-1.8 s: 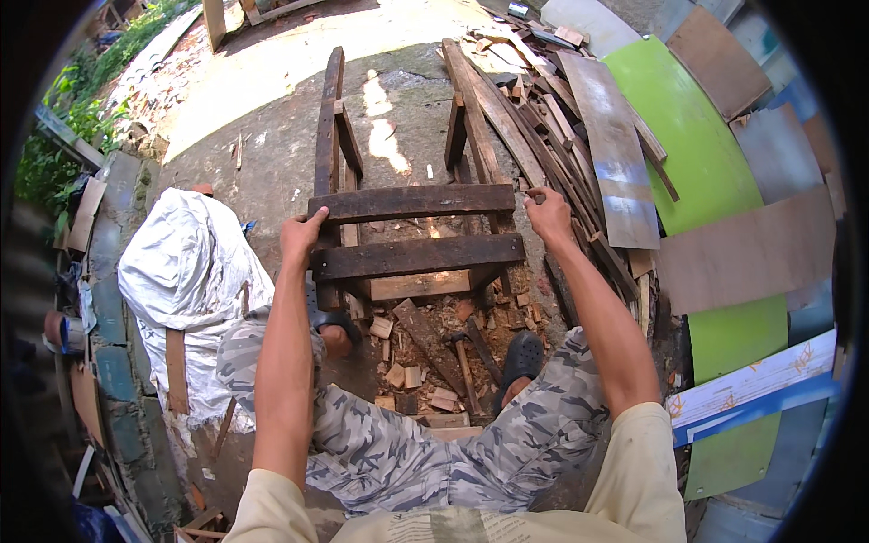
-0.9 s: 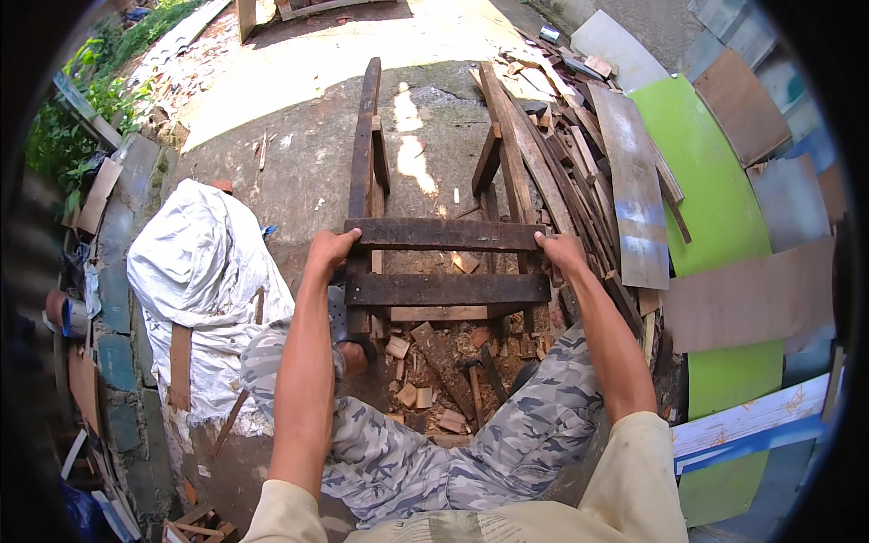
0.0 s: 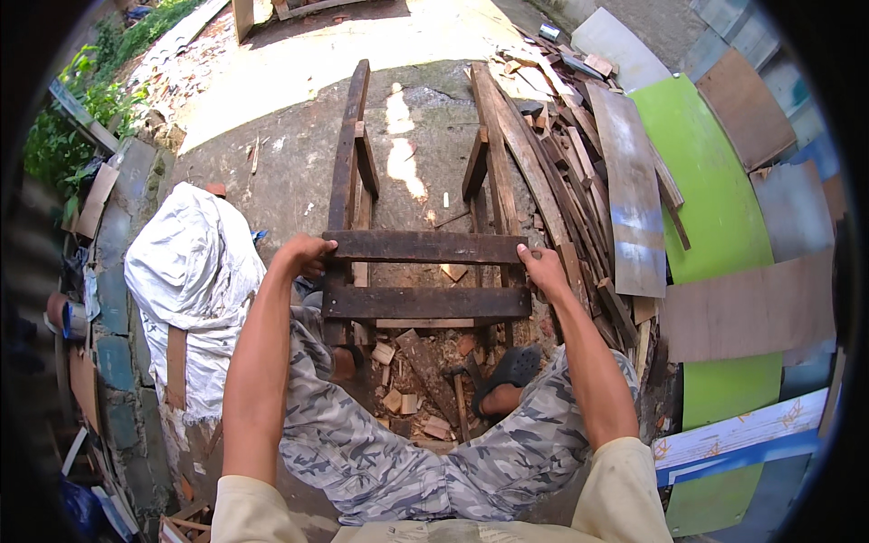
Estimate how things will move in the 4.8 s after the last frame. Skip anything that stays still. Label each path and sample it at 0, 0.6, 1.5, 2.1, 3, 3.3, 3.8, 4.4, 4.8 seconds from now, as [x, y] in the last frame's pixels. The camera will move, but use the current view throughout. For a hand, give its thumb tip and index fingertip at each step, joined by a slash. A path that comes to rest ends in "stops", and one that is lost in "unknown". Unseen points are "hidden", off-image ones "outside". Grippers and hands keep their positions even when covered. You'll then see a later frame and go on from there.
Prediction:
short dark wooden beam: [426, 247] [429, 237] [429, 132] stops
left hand: [334, 244]/[324, 254] [342, 235]/[326, 245] [350, 128]/[342, 139] [340, 125]/[342, 148] [339, 124]/[341, 138] [337, 124]/[336, 141] [337, 127]/[341, 142] [348, 123]/[343, 138] [348, 123]/[343, 138]
right hand: [518, 246]/[525, 255] [512, 258]/[529, 244] [504, 137]/[515, 146] [506, 130]/[511, 145] stops

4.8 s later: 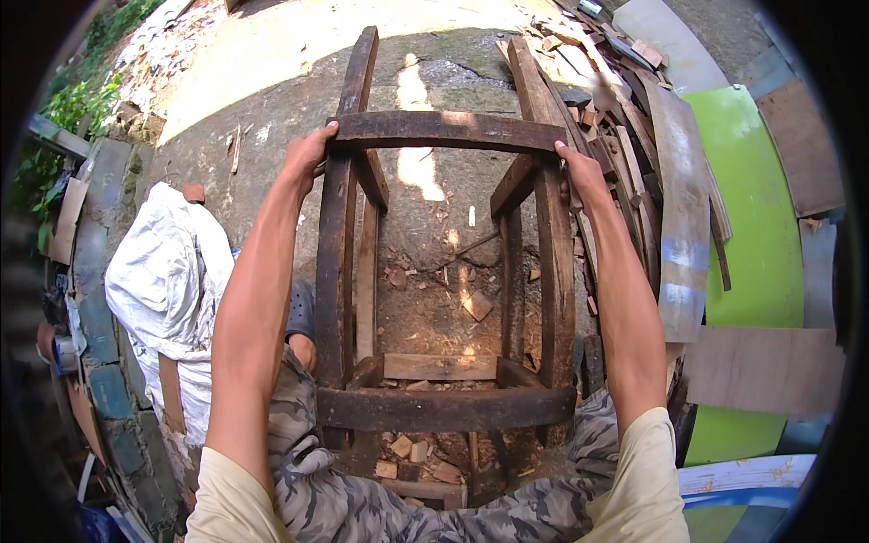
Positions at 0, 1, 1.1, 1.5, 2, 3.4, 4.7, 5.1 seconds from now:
hand saw with wooden handle: hidden hidden hidden hidden hidden [589, 223] [665, 293] [600, 316]
left hand: [337, 121]/[332, 138] [330, 121]/[329, 138] [330, 120]/[329, 135] [336, 122]/[332, 136] [338, 121]/[333, 126] [448, 168]/[451, 114] [433, 162]/[441, 107] [431, 164]/[449, 105]
right hand: [557, 140]/[556, 156] [557, 137]/[557, 159] [555, 140]/[557, 163] [554, 140]/[557, 161] [553, 140]/[558, 164] [618, 222]/[618, 214] [700, 321]/[686, 318] [613, 364]/[606, 364]

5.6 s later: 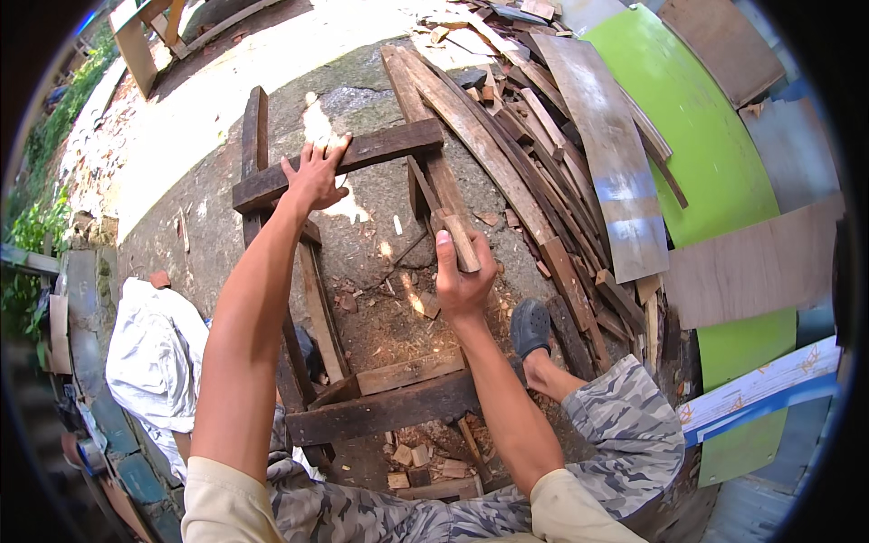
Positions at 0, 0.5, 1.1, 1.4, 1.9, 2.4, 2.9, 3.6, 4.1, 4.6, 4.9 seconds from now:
short dark wooden beam: [339, 156] [338, 157] [343, 153] [345, 152] [349, 152] [347, 153] [338, 155] [343, 155] [344, 153] [356, 149] [348, 149]
hand saw with wooden handle: [437, 208] [437, 217] [485, 303] [565, 287] [482, 182] [485, 177] [438, 279] [265, 252] [257, 260] [257, 239] [314, 364]
left hand: [343, 193]/[347, 138] [341, 191]/[348, 135] [361, 176]/[342, 142] [244, 171]/[238, 194] [262, 181]/[262, 204] [259, 184]/[257, 203] [254, 187]/[255, 202] [263, 180]/[263, 200] [265, 177]/[263, 196] [270, 172]/[269, 192] [261, 179]/[256, 193]
right hand: [441, 235]/[448, 244] [446, 248]/[453, 256] [568, 378]/[558, 373] [677, 368]/[652, 374] [476, 200]/[497, 198] [477, 200]/[495, 185] [573, 379]/[529, 336] [253, 285]/[274, 274] [248, 298]/[270, 285] [240, 267]/[267, 263] [318, 428]/[344, 408]

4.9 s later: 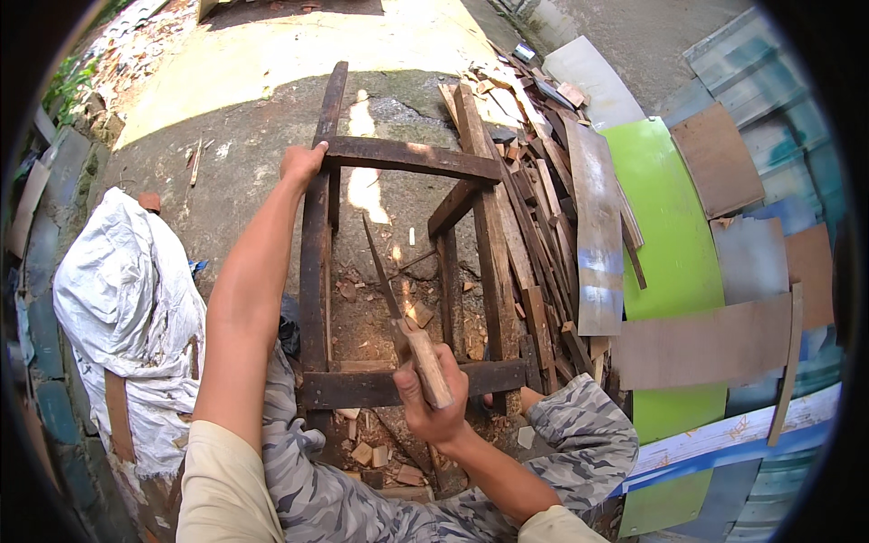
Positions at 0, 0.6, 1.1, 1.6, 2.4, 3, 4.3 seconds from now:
short dark wooden beam: [410, 156] [407, 159] [414, 217] [406, 291] stops
hand saw with wooden handle: [398, 312] [591, 350] [643, 356] [636, 360] [592, 355] [522, 362] [506, 369]
left hand: [324, 145]/[307, 156] [399, 190]/[405, 146] [392, 228]/[390, 197] [402, 308]/[375, 267] [426, 329]/[407, 274] [452, 324]/[425, 278] [452, 323]/[425, 277]
right hand: [388, 373]/[408, 362] [630, 433]/[616, 422] [652, 426]/[636, 414] [656, 411]/[637, 392] [656, 396]/[634, 384] [582, 412]/[569, 400] [509, 429]/[532, 399]

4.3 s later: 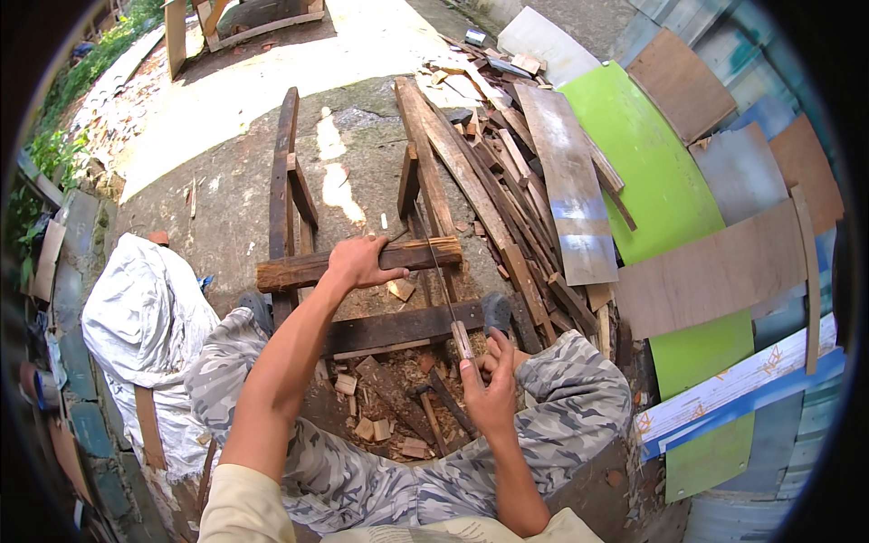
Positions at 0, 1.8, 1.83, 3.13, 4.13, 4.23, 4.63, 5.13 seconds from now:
hand saw with wooden handle: [449, 304] [459, 306] [460, 311] [460, 317] [454, 334] [457, 332] [445, 301] [450, 310]
left hand: [407, 278]/[381, 244] [394, 272]/[384, 246] [395, 272]/[385, 246] [398, 266]/[390, 243] [398, 267]/[385, 240] [401, 265]/[387, 239] [397, 265]/[377, 242] [402, 263]/[399, 223]
right hand: [463, 365]/[486, 334] [461, 374]/[485, 333] [463, 379]/[487, 337] [468, 389]/[482, 354] [462, 401]/[477, 364] [461, 395]/[476, 358] [452, 364]/[466, 326] [454, 378]/[469, 340]

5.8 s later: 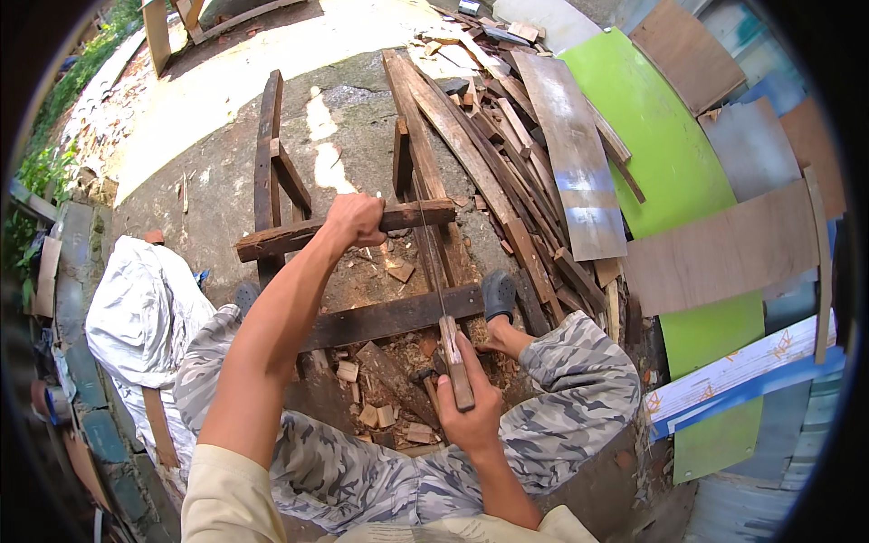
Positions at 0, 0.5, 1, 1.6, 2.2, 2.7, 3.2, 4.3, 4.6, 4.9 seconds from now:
short dark wooden beam: [346, 225] [351, 220] [351, 227] [349, 224] [350, 225] [348, 232] [350, 238] [354, 251] [348, 237] [350, 229]
hand saw with wooden handle: [440, 296] [429, 201] [426, 208] [423, 191] [421, 192] [433, 247] [450, 320] [432, 235] [425, 208] [428, 204]
left hand: [374, 235]/[366, 218] [376, 231]/[365, 221] [375, 231]/[362, 227] [375, 229]/[361, 223] [375, 231]/[362, 225] [378, 236]/[365, 230] [378, 241]/[366, 238] [384, 259]/[381, 240] [384, 250]/[375, 227] [386, 239]/[374, 219]
right hand: [448, 380]/[464, 335] [438, 262]/[452, 222] [436, 277]/[448, 237] [429, 254]/[443, 210] [428, 254]/[441, 213] [442, 318]/[458, 274] [458, 401]/[475, 357] [434, 297]/[448, 254] [438, 263]/[448, 222] [438, 266]/[451, 225]

